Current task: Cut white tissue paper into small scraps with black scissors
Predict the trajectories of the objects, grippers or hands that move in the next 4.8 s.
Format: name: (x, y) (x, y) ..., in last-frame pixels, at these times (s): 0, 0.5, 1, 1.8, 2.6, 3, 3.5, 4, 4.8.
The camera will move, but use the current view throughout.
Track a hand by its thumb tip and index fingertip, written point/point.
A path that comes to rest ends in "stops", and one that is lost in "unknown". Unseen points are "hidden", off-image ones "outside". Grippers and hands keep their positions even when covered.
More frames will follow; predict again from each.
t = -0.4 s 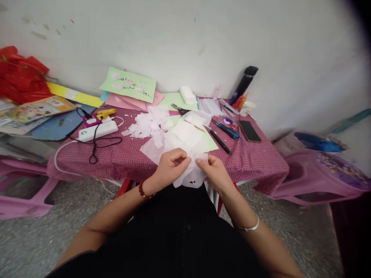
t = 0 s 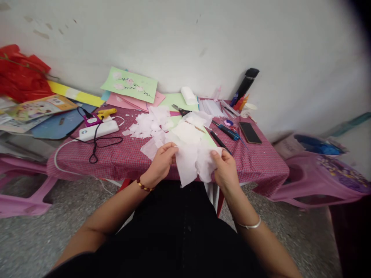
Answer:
ragged white tissue sheet: (194, 164) (189, 161) (186, 173) (199, 177) (195, 172) (194, 177) (198, 168) (196, 156) (193, 165)
left hand: (179, 150)/(175, 153) (170, 147)/(168, 148) (188, 163)/(184, 166) (196, 166)/(195, 167) (195, 155)/(190, 158) (196, 167)/(194, 170) (198, 155)/(191, 160) (183, 143)/(178, 148) (196, 161)/(193, 167)
right hand: (212, 151)/(210, 152) (211, 151)/(210, 152) (197, 163)/(197, 150) (207, 158)/(204, 159) (207, 159)/(203, 153) (205, 157)/(206, 164) (207, 154)/(208, 160) (217, 148)/(218, 153) (196, 154)/(195, 153)

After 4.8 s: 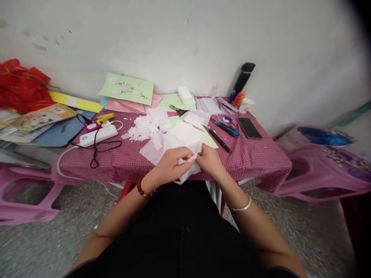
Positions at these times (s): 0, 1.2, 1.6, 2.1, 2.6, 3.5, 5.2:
ragged white tissue sheet: (190, 164) (196, 159) (197, 160) (192, 159) (192, 161) (160, 135) (182, 136)
left hand: (192, 160)/(189, 166) (185, 156)/(189, 156) (190, 157)/(193, 155) (185, 150)/(184, 153) (181, 154)/(182, 155) (153, 121)/(155, 118) unknown
right hand: (194, 153)/(193, 152) (199, 152)/(197, 160) (199, 151)/(201, 159) (201, 148)/(200, 156) (201, 140)/(192, 142) (171, 183)/(168, 175) (193, 133)/(190, 133)

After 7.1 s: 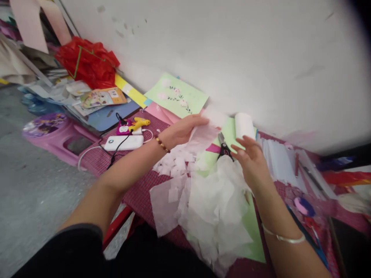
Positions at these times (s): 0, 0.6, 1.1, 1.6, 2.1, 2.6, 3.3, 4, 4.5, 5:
thin white tissue sheet: (168, 205) (168, 205) (168, 205) (177, 196) (214, 94) (257, 120) (241, 172) (278, 161) (247, 186) (243, 193)
crumpled white tissue piece: (231, 171) (231, 171) (230, 176) (245, 169) (236, 177) (251, 176) stops
left hand: (211, 125)/(215, 128) (161, 177)/(158, 180) (156, 230)/(163, 224) (164, 202)/(160, 207) (205, 81)/(204, 84) (262, 101)/(257, 108) (232, 171)/(224, 166) (291, 145)/(289, 155) (250, 175)/(239, 175) (238, 181)/(236, 184)
right hand: (239, 151)/(240, 142) (235, 152)/(235, 144) (219, 205)/(215, 201) (249, 171)/(254, 177) (232, 199)/(226, 191) (221, 234)/(212, 217) (238, 237)/(230, 227) (277, 212)/(282, 183) (263, 198)/(257, 193) (269, 209)/(265, 219)

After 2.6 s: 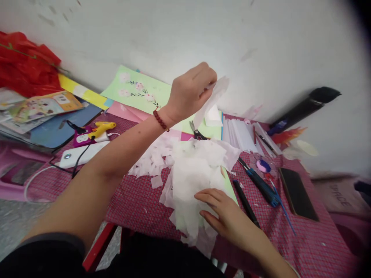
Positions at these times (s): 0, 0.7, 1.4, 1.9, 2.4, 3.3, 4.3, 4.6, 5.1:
thin white tissue sheet: (212, 100) (213, 152) (233, 132) (217, 162) (214, 169) (204, 177) (183, 166) (186, 161) (172, 153)
left hand: (210, 80)/(209, 89) (204, 152)/(198, 150) (236, 115)/(237, 124) (214, 150)/(207, 154) (205, 159)/(205, 162) (194, 168)/(193, 143) (176, 153)/(164, 157) (177, 148)/(164, 155) (162, 136)/(150, 142)
right hand: (204, 211)/(193, 199) (217, 207)/(210, 201) (240, 175)/(242, 151) (228, 167)/(225, 165) (234, 175)/(233, 184) (234, 191)/(227, 193) (269, 222)/(260, 214) (260, 213)/(256, 204) (231, 191)/(226, 186)

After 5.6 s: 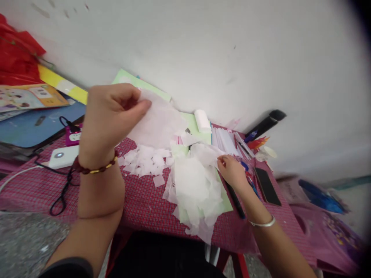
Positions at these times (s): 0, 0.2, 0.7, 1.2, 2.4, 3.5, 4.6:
black scissors: (189, 133) (189, 133) (189, 133) (191, 137) (196, 178) (178, 164) (164, 165)
thin white tissue sheet: (158, 124) (166, 125) (157, 126) (133, 119) (138, 117) (116, 120) (109, 129)
crumpled white tissue piece: (208, 154) (200, 146) (211, 157) stops
left hand: (147, 105)/(139, 113) (158, 113)/(149, 121) (155, 112)/(147, 116) (125, 104)/(121, 109) (134, 100)/(127, 103) (87, 56)/(80, 76) (78, 86)/(88, 103)
right hand: (217, 161)/(215, 160) (198, 144)/(199, 133) (203, 175)/(201, 172) (191, 139)/(193, 137) (203, 178)/(176, 193) (212, 177)/(173, 176) (192, 183)/(157, 174)

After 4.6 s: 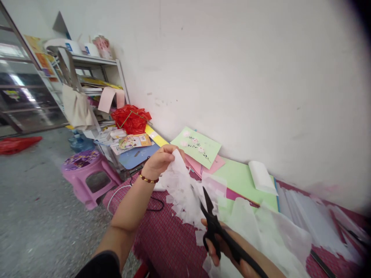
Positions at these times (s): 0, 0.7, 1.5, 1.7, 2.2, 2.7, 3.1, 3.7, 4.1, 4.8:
black scissors: (213, 224) (213, 204) (210, 197) (224, 204) (238, 232) (215, 237) (207, 231) (203, 232) (205, 231) (208, 225)
thin white tissue sheet: (181, 181) (188, 186) (196, 200) (198, 186) (197, 189) (186, 217) (176, 219) (176, 219) (178, 224) (185, 227)
left hand: (175, 158)/(174, 162) (189, 169)/(185, 174) (198, 182)/(195, 185) (197, 173)/(190, 175) (196, 175)/(193, 177) (179, 210)/(178, 207) (170, 203)/(176, 199) (169, 207)/(176, 202) (171, 211)/(177, 204) (181, 211)/(185, 208)
right hand: (245, 266)/(204, 230) (234, 242)/(205, 215) (235, 234)/(205, 220) (251, 244)/(215, 212) (256, 273)/(232, 255) outside/(211, 259) (222, 268)/(200, 257) (217, 268)/outside (216, 267)/(194, 256) (212, 254)/(195, 239)

